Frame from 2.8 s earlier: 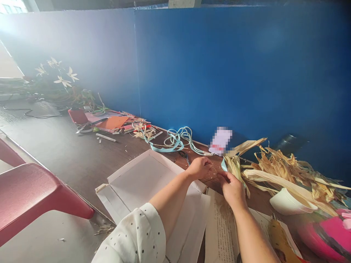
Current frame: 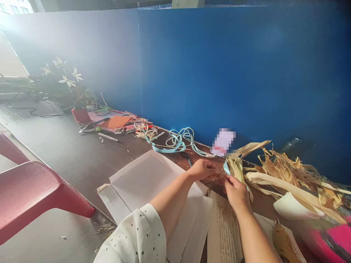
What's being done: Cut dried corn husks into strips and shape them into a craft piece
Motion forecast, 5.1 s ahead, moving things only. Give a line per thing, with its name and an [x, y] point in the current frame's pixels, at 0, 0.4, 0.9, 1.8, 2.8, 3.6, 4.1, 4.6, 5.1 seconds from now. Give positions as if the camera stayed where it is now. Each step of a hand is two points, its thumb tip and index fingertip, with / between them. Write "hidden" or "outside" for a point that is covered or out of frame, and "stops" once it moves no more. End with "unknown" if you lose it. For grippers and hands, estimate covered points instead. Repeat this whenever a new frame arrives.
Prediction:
left hand: [221, 173]/[218, 173] [216, 170]/[217, 172] [214, 169]/[216, 172] [217, 169]/[216, 170] [216, 171]/[218, 172] stops

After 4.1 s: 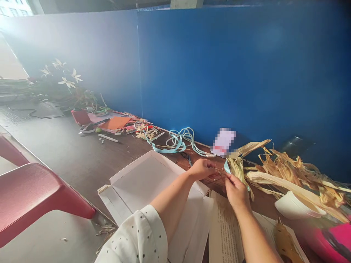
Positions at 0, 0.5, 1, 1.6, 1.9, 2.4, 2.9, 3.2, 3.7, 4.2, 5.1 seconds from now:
right hand: [222, 175]/[219, 174] [219, 175]/[217, 175] [219, 174]/[217, 175] [223, 175]/[220, 175] [222, 175]/[219, 175] [222, 175]/[220, 175] [216, 178]/[215, 177] [218, 181]/[218, 182] [215, 179]/[219, 183] [217, 174]/[214, 176] [215, 176]/[217, 181]

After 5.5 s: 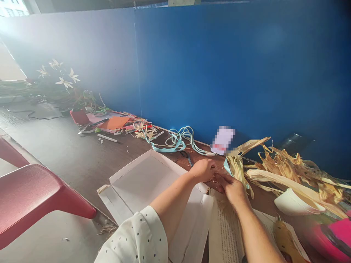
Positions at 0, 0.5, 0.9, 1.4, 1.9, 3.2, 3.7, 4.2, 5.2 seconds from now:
thin dried corn husk strip: [217, 173] [217, 172] [217, 171] [223, 171] [222, 171] [224, 170] [222, 170] [223, 168] [225, 173]
left hand: [216, 169]/[215, 172] [217, 171]/[217, 173] [220, 171]/[217, 172] [219, 169]/[220, 169] [221, 170]/[224, 172] [223, 169]/[223, 169] [222, 168]/[221, 168] [217, 161]/[217, 166] [226, 176]/[223, 177]
right hand: [216, 174]/[214, 176] [216, 175]/[216, 177] [218, 174]/[216, 174] [224, 172]/[221, 171] [223, 173]/[221, 173] [226, 172]/[226, 172] [219, 173]/[217, 172] [232, 171]/[228, 167] [230, 169]/[228, 172]

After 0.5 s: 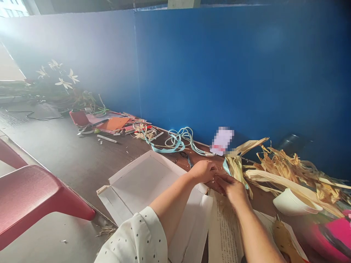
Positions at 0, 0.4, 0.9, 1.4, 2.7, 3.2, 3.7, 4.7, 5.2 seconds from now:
thin dried corn husk strip: [216, 172] [216, 171] [223, 171] [221, 172] [223, 170] [221, 170] [222, 168] [224, 173] [225, 173]
left hand: [216, 171]/[216, 174] [219, 171]/[217, 172] [219, 169]/[219, 169] [220, 171]/[223, 172] [222, 169]/[222, 169] [222, 169]/[220, 169] [216, 162]/[216, 167] [225, 176]/[222, 177] [221, 179]/[218, 176]
right hand: [215, 175]/[215, 178] [217, 175]/[215, 174] [223, 172]/[220, 171] [222, 173]/[221, 173] [226, 173]/[226, 173] [218, 174]/[217, 172] [231, 171]/[227, 168] [229, 169]/[228, 172] [230, 170]/[229, 170]

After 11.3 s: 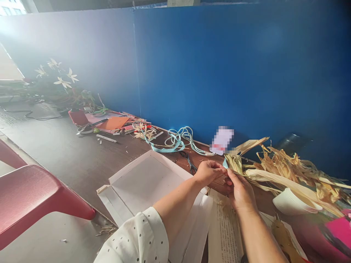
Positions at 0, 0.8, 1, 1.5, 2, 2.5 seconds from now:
thin dried corn husk strip: [226, 170] [222, 178] [219, 173] [216, 175] stops
left hand: [227, 170]/[224, 172] [213, 170]/[214, 171] [213, 172]/[215, 173] [211, 175]/[214, 177] stops

